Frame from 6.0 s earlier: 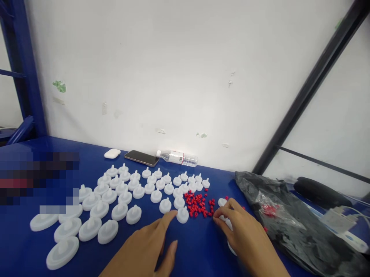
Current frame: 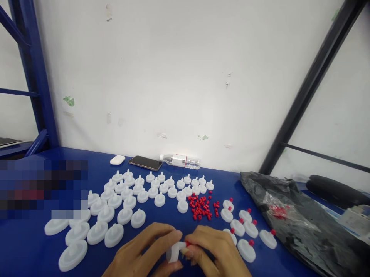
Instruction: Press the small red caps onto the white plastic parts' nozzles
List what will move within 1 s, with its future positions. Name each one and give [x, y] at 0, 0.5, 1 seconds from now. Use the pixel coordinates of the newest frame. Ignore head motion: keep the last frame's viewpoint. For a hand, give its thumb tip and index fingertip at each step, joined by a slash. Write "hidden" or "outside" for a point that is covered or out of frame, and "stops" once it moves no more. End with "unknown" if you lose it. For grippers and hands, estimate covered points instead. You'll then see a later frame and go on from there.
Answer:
right hand: [183, 247]/[182, 253] [183, 255]/[192, 269] [183, 262]/[192, 273]

